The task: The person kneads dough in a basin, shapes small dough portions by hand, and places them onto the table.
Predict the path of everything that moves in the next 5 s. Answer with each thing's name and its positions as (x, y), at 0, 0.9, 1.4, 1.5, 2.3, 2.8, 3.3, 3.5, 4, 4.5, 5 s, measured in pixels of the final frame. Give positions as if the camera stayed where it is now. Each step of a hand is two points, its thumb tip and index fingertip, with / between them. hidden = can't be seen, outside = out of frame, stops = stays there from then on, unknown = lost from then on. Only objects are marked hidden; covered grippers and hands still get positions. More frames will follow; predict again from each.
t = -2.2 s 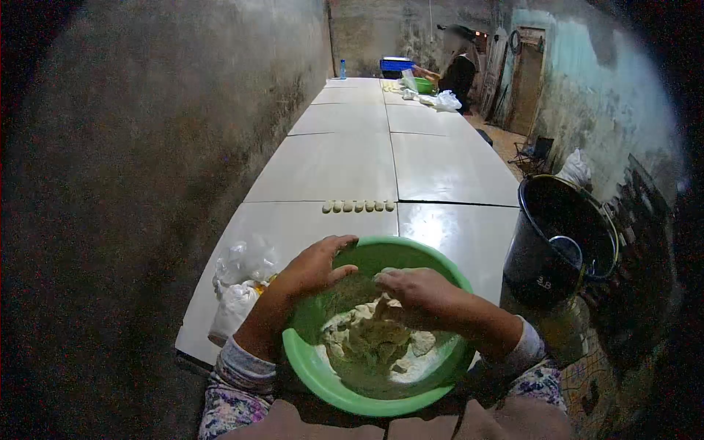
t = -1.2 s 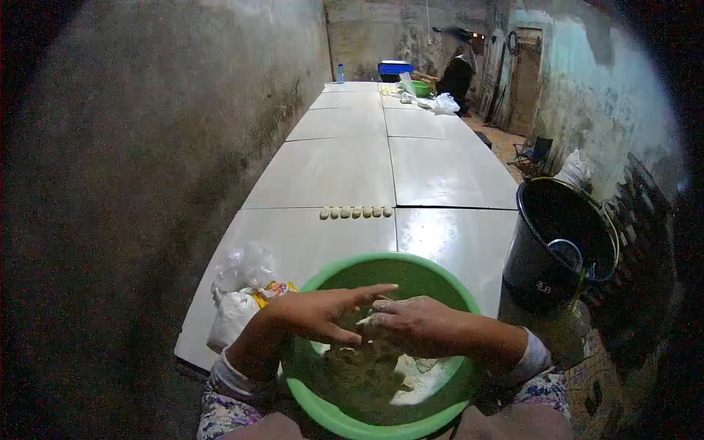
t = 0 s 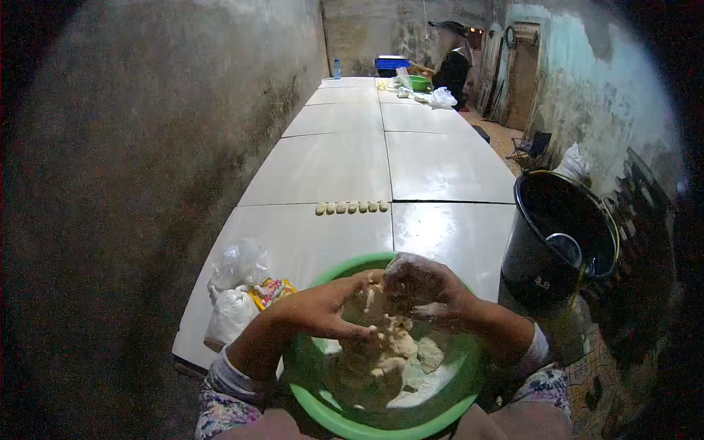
small dough portion: (374, 288) (379, 294) (367, 305) (369, 312) (370, 309) (372, 298) (375, 307) (374, 311) (389, 281) (401, 277) (403, 274)
left hand: (372, 333)/(389, 278) (371, 319)/(382, 310) (367, 319)/(377, 301) (372, 322)/(379, 312) (369, 324)/(371, 321) (374, 307)/(363, 321) (374, 314)/(369, 329) (375, 314)/(363, 329) (371, 328)/(391, 296) (368, 315)/(389, 279) (387, 282)/(386, 241)
right hand: (402, 315)/(388, 278) (396, 292)/(390, 273) (385, 310)/(381, 299) (384, 318)/(376, 306) (397, 306)/(384, 285) (401, 297)/(381, 274) (388, 318)/(387, 304) (391, 313)/(390, 298) (395, 273)/(382, 264) (398, 280)/(387, 269) (409, 284)/(404, 271)

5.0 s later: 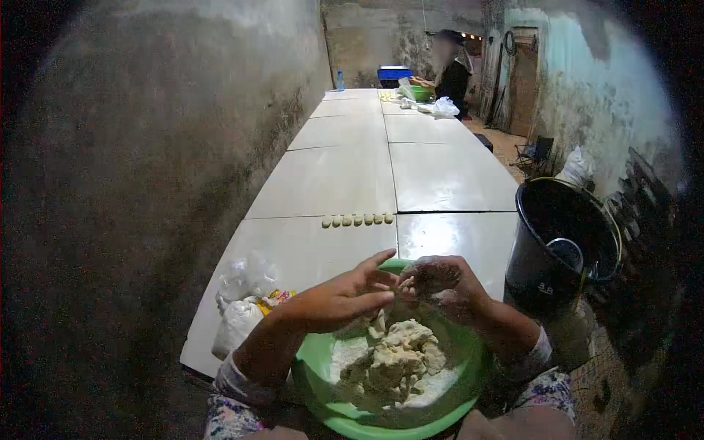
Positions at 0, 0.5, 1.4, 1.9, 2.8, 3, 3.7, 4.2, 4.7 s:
small dough portion: (405, 285) (396, 280) (394, 281) (395, 277) (398, 277) (400, 287) (396, 289) (390, 287) (398, 280)
left hand: (390, 293)/(389, 254) (390, 280)/(406, 283) (388, 286)/(390, 285) (383, 274)/(399, 285) (390, 291)/(397, 303) (398, 289)/(413, 295) (397, 296)/(410, 286) (390, 285)/(406, 287) (397, 290)/(409, 284)
right hand: (411, 294)/(406, 282) (402, 294)/(401, 270) (399, 295)/(403, 277) (404, 287)/(415, 277) (400, 290)/(397, 271) (405, 293)/(406, 281) (406, 303)/(391, 278) (400, 302)/(403, 286) (400, 298)/(405, 282)

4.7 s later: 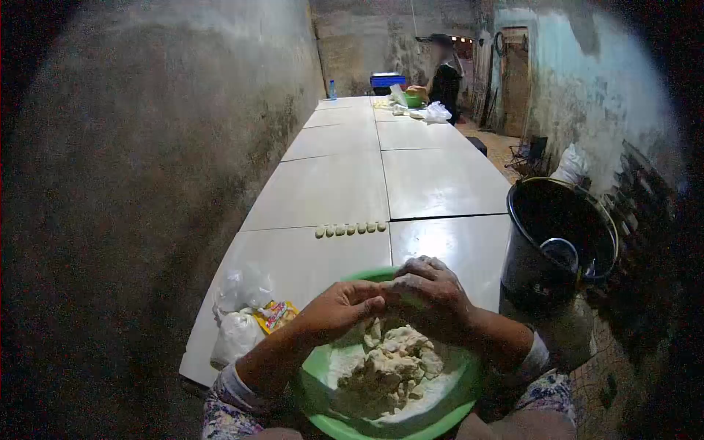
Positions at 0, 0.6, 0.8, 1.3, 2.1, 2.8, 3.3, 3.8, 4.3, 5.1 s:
small dough portion: (387, 287) (385, 292) (386, 297) (383, 295) (380, 307) (379, 294) (379, 284) (383, 290) hidden hidden
left hand: (386, 297)/(400, 291) (379, 293)/(395, 289) (379, 293)/(394, 298) (385, 297)/(399, 298) (384, 310)/(393, 310) (388, 319)/(395, 291) (382, 295)/(398, 292) (379, 298)/(394, 304) (383, 295)/(399, 307) (386, 303)/(391, 312)
right hand: (390, 305)/(394, 289) (387, 301)/(382, 278) (392, 297)/(379, 277) (395, 304)/(393, 286) (395, 310)/(393, 299) (386, 310)/(383, 291) (396, 291)/(396, 276) (390, 298)/(388, 283) (399, 307)/(386, 290) (393, 300)/(388, 285)

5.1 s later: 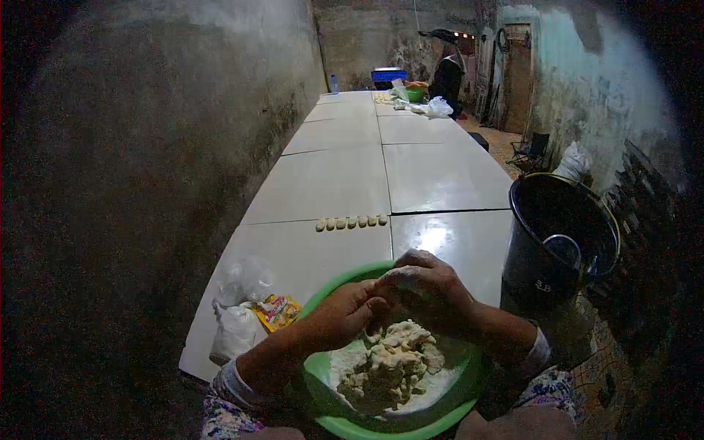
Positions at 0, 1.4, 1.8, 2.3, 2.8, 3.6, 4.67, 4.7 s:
left hand: (387, 297)/(393, 306) (388, 293)/(400, 292) (378, 284)/(394, 292) (383, 284)/(373, 259) (388, 291)/(395, 297) (386, 295)/(383, 318) (391, 293)/(389, 311) (391, 294)/(388, 312)

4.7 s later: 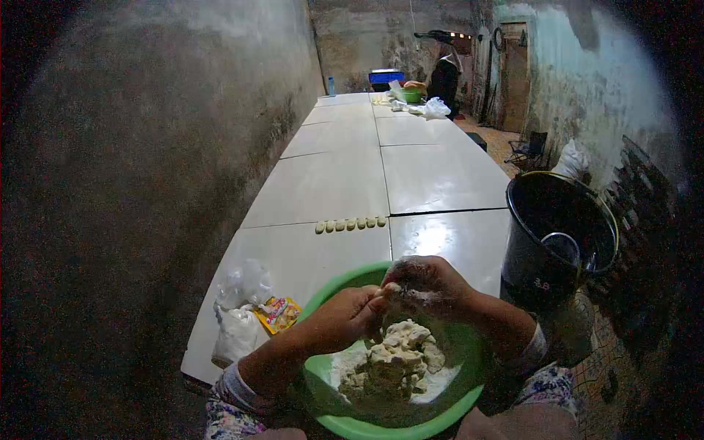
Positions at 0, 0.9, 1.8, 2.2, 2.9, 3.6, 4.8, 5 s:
small dough portion: (387, 289) (382, 289) (377, 282) (384, 283) (385, 276) (378, 279) (380, 283) (380, 275)
left hand: (389, 293)/(387, 312) (386, 289)/(392, 301) (370, 272)/(392, 286) (381, 286)/(389, 283) (378, 275)/(384, 278) (381, 282)/(387, 287) (381, 280)/(393, 287) (377, 278)/(389, 282)
right hand: (390, 288)/(387, 286) (392, 299)/(382, 275) (390, 296)/(387, 279) (390, 299)/(384, 278) (398, 266)/(393, 265) (392, 294)/(384, 277) (395, 287)/(394, 271) (398, 281)/(391, 268)

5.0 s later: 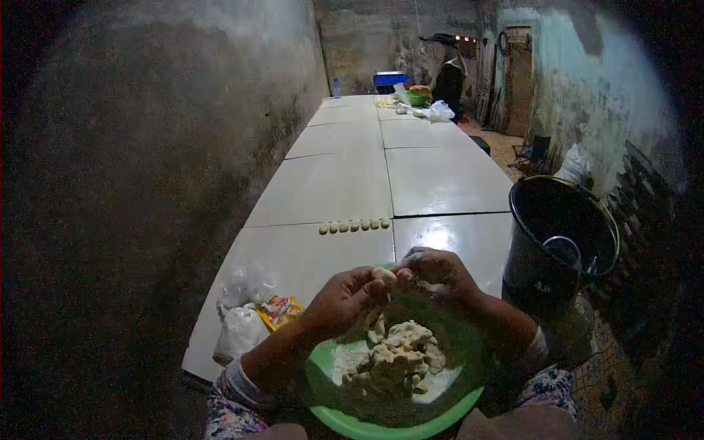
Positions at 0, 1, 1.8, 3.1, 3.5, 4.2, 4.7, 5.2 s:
small dough portion: (384, 275) (389, 287) (392, 292) (389, 295) (392, 295) (394, 280) (392, 276) (392, 275)
left hand: (381, 278)/(392, 282) (390, 291)/(392, 303) (393, 305)/(397, 305) (394, 305)/(393, 303) (397, 314)/(396, 303) (379, 277)/(393, 282) (378, 271)/(390, 276) (385, 278)/(388, 277)
right hand: (401, 281)/(395, 269) (397, 274)/(390, 273) (398, 287)/(390, 274) (392, 281)/(385, 302) (395, 277)/(389, 304) (398, 280)/(392, 277) (399, 284)/(398, 267) (397, 285)/(398, 274)

